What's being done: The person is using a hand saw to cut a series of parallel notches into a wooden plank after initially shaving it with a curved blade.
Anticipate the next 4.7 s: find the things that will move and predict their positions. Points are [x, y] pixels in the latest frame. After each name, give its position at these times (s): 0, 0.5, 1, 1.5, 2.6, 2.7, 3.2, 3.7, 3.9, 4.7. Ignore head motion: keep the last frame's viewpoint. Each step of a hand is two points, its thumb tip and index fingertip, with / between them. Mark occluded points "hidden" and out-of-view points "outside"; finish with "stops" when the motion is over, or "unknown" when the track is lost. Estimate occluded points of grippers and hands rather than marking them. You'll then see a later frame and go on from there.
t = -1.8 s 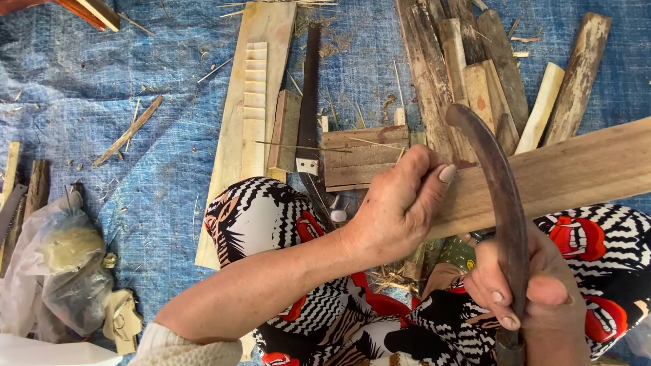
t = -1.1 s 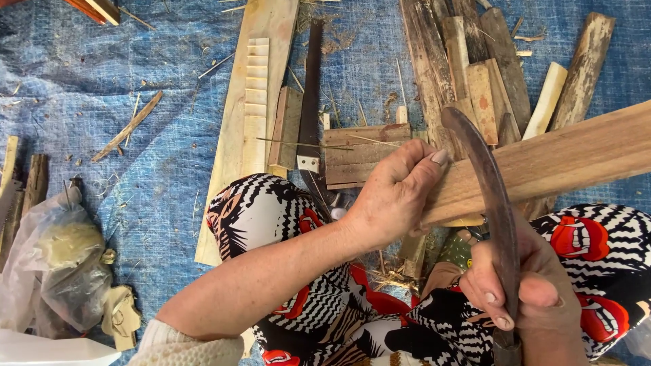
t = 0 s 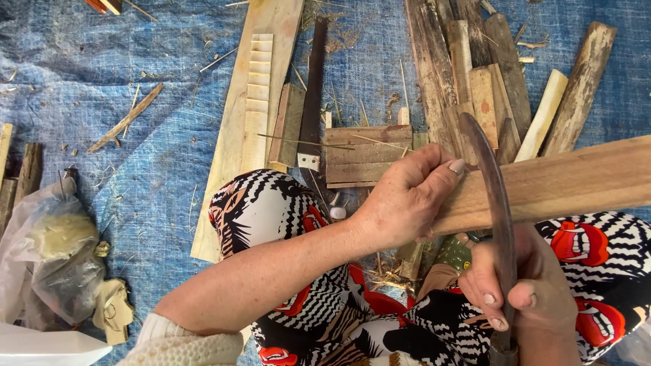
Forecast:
long notched wooden plank: [554, 186] [552, 198] [536, 201] [546, 200] [548, 202] [547, 203] [553, 214] [553, 212] [552, 210] [555, 200]
dark curved blade: [501, 224] [511, 223] [519, 228] [535, 226] [521, 229] [521, 229] [521, 236] [518, 233] [520, 228] [514, 231]
left hand: [457, 169]/[455, 186] [471, 176]/[467, 190] [469, 182]/[470, 179] [471, 184]/[468, 188] [471, 184]/[467, 186] [472, 185]/[466, 187] [476, 187]/[474, 190] [477, 192]/[472, 194] [478, 190]/[473, 192] [465, 192]/[465, 194]
right hand: [523, 291]/[472, 223] [523, 303]/[499, 294] [527, 305]/[500, 205] [547, 312]/[510, 212] [535, 307]/[495, 246] [535, 305]/[495, 249] [530, 313]/[506, 305] [528, 305]/[507, 307] [529, 303]/[507, 302] [527, 293]/[497, 282]

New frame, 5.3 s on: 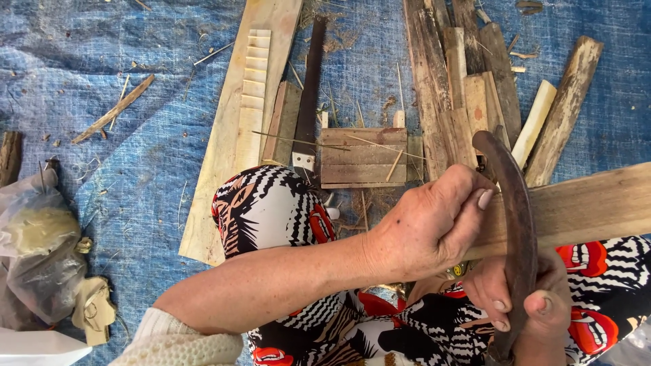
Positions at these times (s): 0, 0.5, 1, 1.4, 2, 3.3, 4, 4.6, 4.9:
long notched wooden plank: [570, 210] [565, 198] [569, 227] [581, 221] [574, 178] [564, 178] stops
dark curved blade: [522, 236] [530, 236] [529, 239] [523, 236] [513, 238] [496, 236] [492, 238] [488, 239] [484, 238]
left hand: [477, 204]/[480, 198] [458, 178]/[460, 192] [463, 189]/[465, 190] [465, 280]/[483, 190] [469, 224]/[454, 228] [457, 219]/[452, 212] [458, 220]/[455, 216] [441, 231]/[449, 224] [437, 229]/[440, 224]
right hand: [539, 299]/[508, 285] [551, 297]/[502, 220] [558, 296]/[506, 199] [539, 272]/[503, 203] [536, 292]/[493, 196] [519, 284]/[482, 190] [512, 282]/[482, 190] [503, 280]/[478, 201] [501, 272]/[476, 205]

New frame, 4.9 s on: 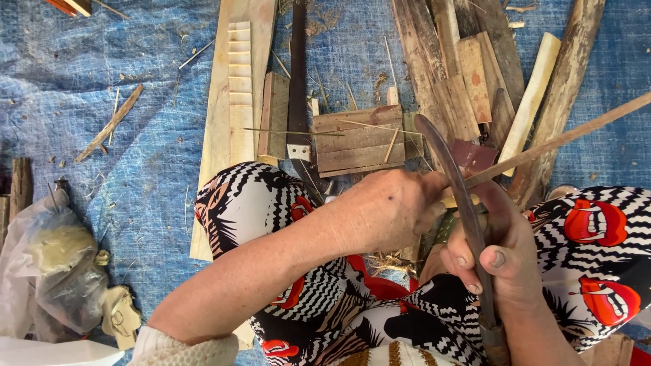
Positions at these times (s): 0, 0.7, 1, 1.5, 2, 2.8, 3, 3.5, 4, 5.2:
long notched wooden plank: [554, 143] [548, 149] [547, 152] [546, 168] [545, 161] [548, 166] [548, 172] [545, 177] [549, 172] [543, 175]
dark curved blade: [469, 217] [472, 217] [471, 216] [477, 222] [487, 225] [486, 227] [482, 229] [473, 229] [466, 227] [485, 229]
left hand: [425, 211]/[429, 206] [427, 221]/[440, 216] [439, 231]/[446, 226] [440, 233]/[444, 230] [447, 239]/[445, 236] [452, 248]/[454, 240] [444, 256]/[451, 247] [435, 251]/[444, 242] [434, 252]/[442, 247] [444, 238]/[443, 231]
right hand: [486, 252]/[461, 182] [494, 253]/[474, 185] [494, 250]/[473, 189] [509, 264]/[469, 231] [523, 279]/[473, 200] [523, 283]/[474, 202] [525, 284]/[462, 247] [507, 278]/[467, 227] [486, 265]/[458, 215] [524, 277]/[484, 278]

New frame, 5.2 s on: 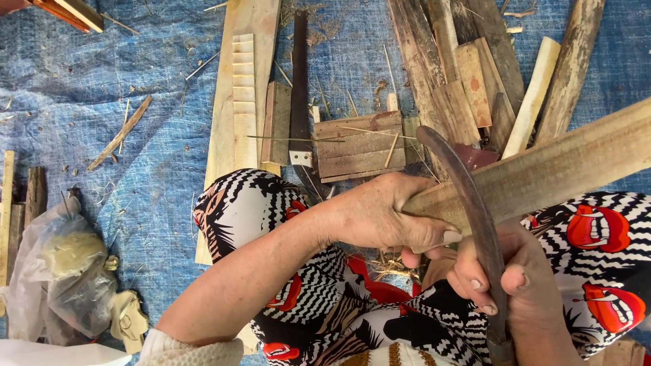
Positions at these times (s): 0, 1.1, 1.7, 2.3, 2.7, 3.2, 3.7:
long notched wooden plank: [539, 174] [539, 174] [542, 175] [538, 183] [549, 184] [515, 127] [457, 109]
dark curved blade: [483, 229] [478, 232] [468, 234] [472, 238] [467, 238] [462, 234] outside
left hand: [442, 238]/[442, 231] [448, 250]/[444, 241] [436, 255]/[438, 248] [436, 257]/[436, 253] [430, 267]/[436, 256] [423, 227]/[422, 221] [397, 197]/[394, 197]
right hand: [521, 275]/[484, 278] [517, 279]/[472, 271] [492, 282]/[458, 232] [508, 285]/[460, 249] [491, 272]/[451, 231] [488, 238]/[477, 238] outside

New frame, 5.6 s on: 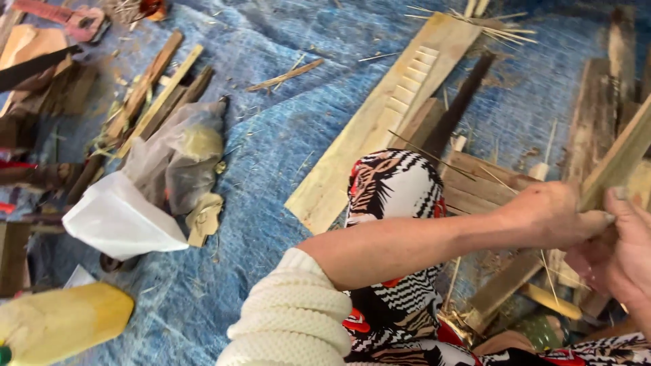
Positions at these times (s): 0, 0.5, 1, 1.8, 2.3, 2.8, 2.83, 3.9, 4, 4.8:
long notched wooden plank: [620, 163] [577, 145] [539, 130] [545, 167] [589, 147] [524, 125] [521, 124] [407, 213] [403, 212] [400, 213]
small white glue bottle: [506, 239] [506, 239] [506, 239] [506, 239] [454, 250] [444, 252] [445, 253] [519, 144] [516, 145] [513, 140]
left hand: [605, 220]/[576, 237] [573, 239]/[556, 243] [578, 250]/[610, 242] [531, 163]/[534, 160] [528, 143]/[526, 138] [480, 129]/[487, 118] [478, 130]/[485, 118] [414, 213]/[414, 214] [414, 213]/[415, 210] [409, 213]/[413, 210]

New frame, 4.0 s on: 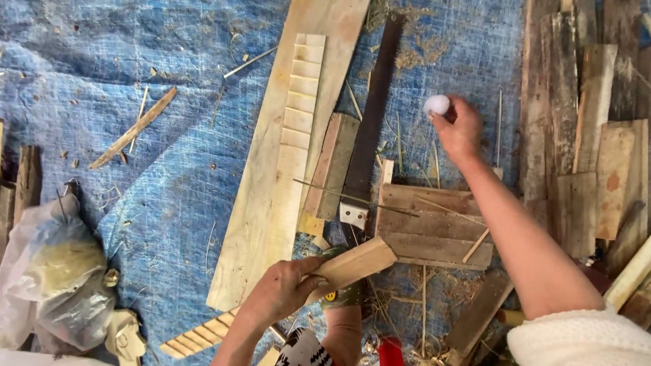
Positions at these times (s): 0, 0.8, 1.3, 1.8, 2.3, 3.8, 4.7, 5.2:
long notched wooden plank: [310, 285] [307, 286] [302, 287] [307, 288] [306, 291] [272, 292] [270, 294] [259, 299]
small white glue bottle: [436, 106] [431, 101] [434, 101] [430, 101] [429, 99] [420, 100] stops
hand saw with dark blade: [363, 161] [363, 161] [363, 161] [363, 161] [363, 161] [363, 161] [363, 154] [356, 148]
left hand: [322, 284]/[326, 268] [317, 285]/[324, 268] [310, 287]/[315, 278] [314, 292]/[319, 277] [318, 293]/[324, 273] [278, 286]/[279, 267] [267, 301]/[263, 282] [258, 304]/[252, 282]
right hand: [434, 120]/[449, 94] [430, 134]/[427, 128] [454, 95]/[447, 84] [454, 94]/[443, 86] [445, 103]/[444, 72] [343, 255]/[352, 224] [347, 228]/[356, 192] [340, 236]/[361, 198]

